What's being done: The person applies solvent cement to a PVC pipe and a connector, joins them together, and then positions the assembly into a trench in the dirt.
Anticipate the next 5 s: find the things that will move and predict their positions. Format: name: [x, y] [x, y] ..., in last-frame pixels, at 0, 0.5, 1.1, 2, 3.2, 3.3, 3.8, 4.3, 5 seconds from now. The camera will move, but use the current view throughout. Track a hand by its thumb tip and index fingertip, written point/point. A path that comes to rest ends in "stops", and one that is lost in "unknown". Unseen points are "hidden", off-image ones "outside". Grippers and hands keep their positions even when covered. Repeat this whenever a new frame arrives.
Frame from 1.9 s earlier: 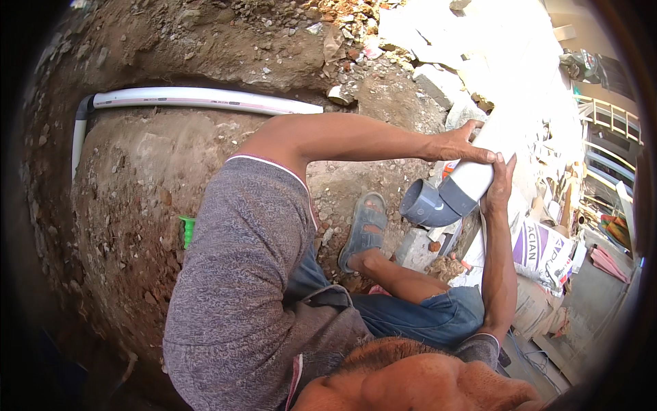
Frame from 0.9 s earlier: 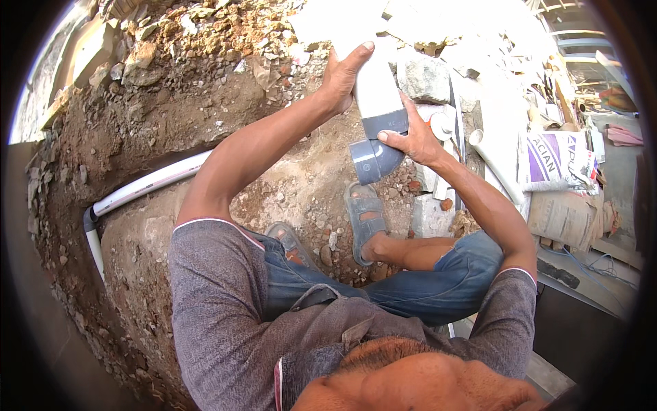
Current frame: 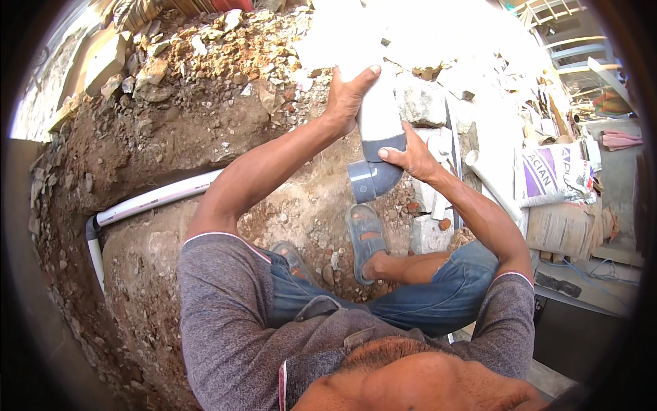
white PVC pipe with gray elbow: [378, 108] [380, 116] [328, 79] [334, 95] [287, 113] [286, 117] [295, 119] [295, 122] [297, 124]
left hand: [379, 69]/[359, 63] [390, 76]/[370, 62] [329, 57]/[339, 65] [352, 96]/[345, 94] [303, 131]/[286, 131] [302, 136]/[283, 136] [306, 136]/[295, 136] [306, 140]/[296, 144] [308, 139]/[302, 143]
right hand: [380, 153]/[387, 123] [383, 151]/[378, 119] [379, 135]/[389, 102] [374, 144]/[384, 120] [453, 227]/[453, 194] [453, 224]/[452, 190] [457, 221]/[456, 189] [459, 224]/[459, 195] [460, 220]/[459, 194]

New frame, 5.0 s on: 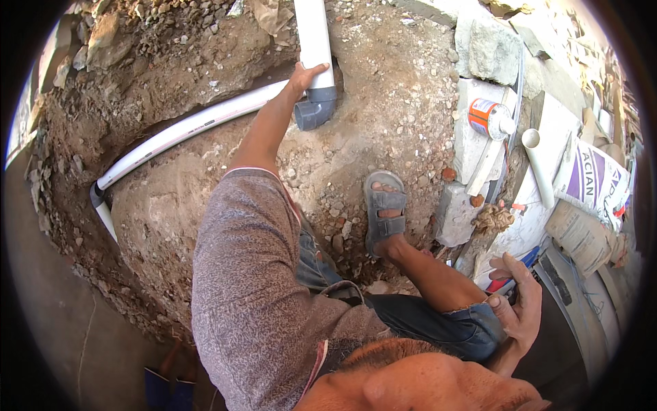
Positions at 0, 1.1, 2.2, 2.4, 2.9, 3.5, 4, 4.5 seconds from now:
white PVC pipe with gray elbow: [314, 43] [306, 44] [312, 32] [309, 21] [338, 15] [390, 49] [418, 83] [376, 64]
left hand: [329, 65]/[321, 66] [325, 67]/[295, 62] [326, 59]/[318, 55] [323, 48]/[324, 44] [345, 38]/[351, 38] [391, 65]/[398, 64] [413, 111]/[419, 98] [364, 111]/[362, 91]
right hand: [488, 302]/[506, 253] [487, 306]/[505, 259] [475, 320]/[494, 275] [471, 323]/[489, 276] [436, 340]/[450, 292] [422, 325]/[440, 280] [529, 290]/[546, 265] [430, 250]/[428, 242]

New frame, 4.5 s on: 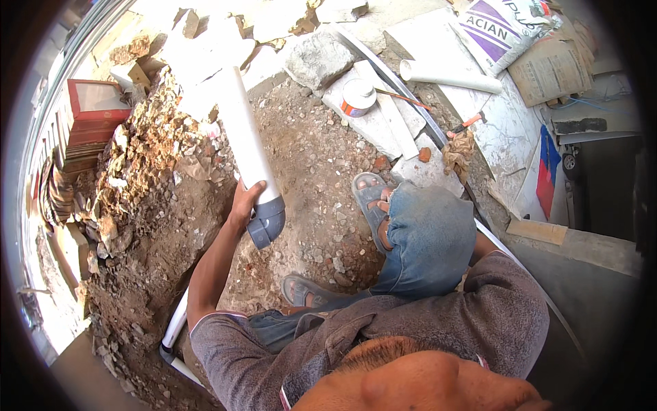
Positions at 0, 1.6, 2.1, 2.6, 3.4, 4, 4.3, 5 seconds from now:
white PVC pipe with gray elbow: [249, 152] [298, 70] [330, 74] [327, 78] [337, 71] stops
left hand: [265, 183]/[262, 172] [317, 101]/[299, 93] [346, 103]/[340, 97] [346, 99]/[346, 96] [357, 93]/[350, 84] stops
right hand: [423, 227]/[420, 223] [345, 111]/[341, 93] [354, 97]/[351, 92] [364, 100]/[357, 95] [365, 96]/[368, 84] stops

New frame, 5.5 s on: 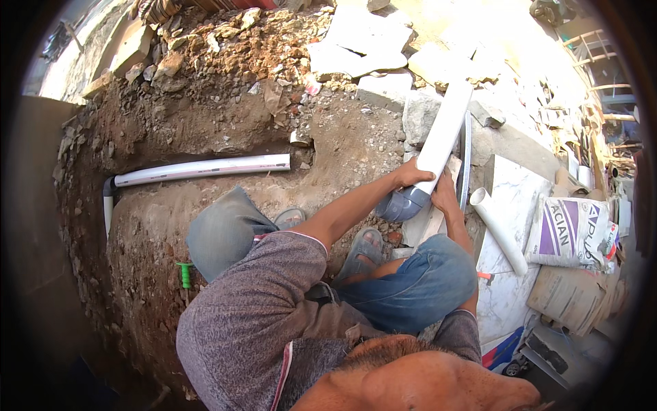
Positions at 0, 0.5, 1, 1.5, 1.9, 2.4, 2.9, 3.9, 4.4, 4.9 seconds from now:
white PVC pipe with gray elbow: [439, 146] [413, 127] [407, 119] [428, 161] [423, 158] [419, 160] [437, 210] [441, 213] [445, 214] [448, 212]
solvent cement can with orange label: hidden [422, 171] [469, 235] [471, 303] stops
thin hacksaw blade: [457, 197] [457, 197] [457, 197] [457, 197] [457, 197] [461, 197] [455, 230] [433, 231] [441, 206] [443, 205]
left hand: [434, 178]/[436, 165] [409, 152]/[408, 147] [398, 150]/[393, 137] [403, 184]/[403, 168] [405, 185]/[397, 167] [400, 187]/[396, 167] [406, 210]/[423, 189] [410, 198]/[426, 180] [419, 202]/[431, 189] [417, 205]/[428, 191]
right hand: [428, 185]/[437, 164] [403, 192]/[424, 157] [453, 241]/[484, 233] [473, 298]/[485, 310] [469, 244]/[476, 238] [458, 218]/[459, 216] [433, 262]/[434, 256] [435, 217]/[435, 215] [433, 213]/[429, 215] [435, 210]/[433, 212]

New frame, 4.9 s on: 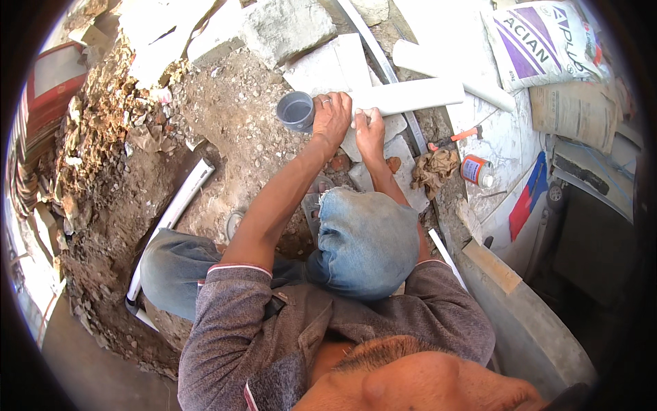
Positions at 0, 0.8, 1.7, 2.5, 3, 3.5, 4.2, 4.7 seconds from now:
white PVC pipe with gray elbow: [378, 100] [377, 101] [375, 102] [373, 101] [376, 98] [378, 100] [390, 107] [388, 106]
thin hacksaw blade: [358, 106] [360, 121] [357, 124] [355, 129] [354, 108] [354, 105] [369, 113] [386, 116]
left hand: [338, 116]/[337, 95] [337, 114]/[336, 95] [335, 112]/[335, 94] [335, 112]/[334, 97] [339, 109]/[338, 94] [340, 112]/[341, 95] [354, 116]/[352, 99] [354, 115]/[354, 100]
right hand: [359, 111]/[359, 112] [362, 133]/[362, 136] [359, 129]/[360, 131] [360, 133]/[360, 134] [359, 112]/[360, 114] [360, 112]/[361, 118] [372, 115]/[371, 119] [375, 124]/[375, 125]

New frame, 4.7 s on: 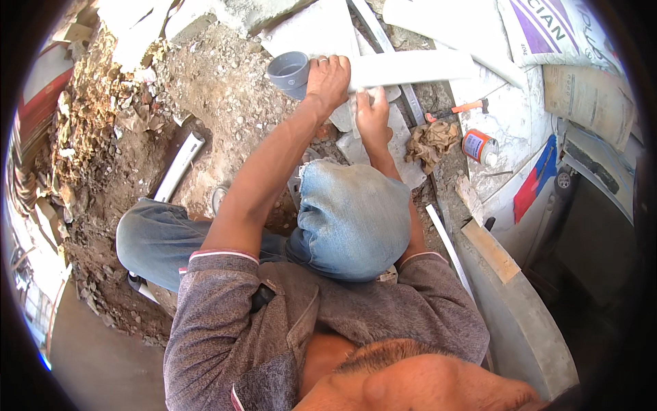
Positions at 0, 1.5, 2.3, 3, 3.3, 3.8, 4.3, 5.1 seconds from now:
thin hacksaw blade: [357, 82] [364, 83] [361, 87] [362, 69] [361, 69] [365, 91] [360, 81] [365, 81]
right hand: [359, 90]/[360, 91] [365, 99]/[364, 105] [365, 105]/[363, 112] [368, 91]/[367, 98] [365, 91]/[365, 99] [368, 115]/[367, 120] [361, 105]/[361, 112] [376, 104]/[375, 114]

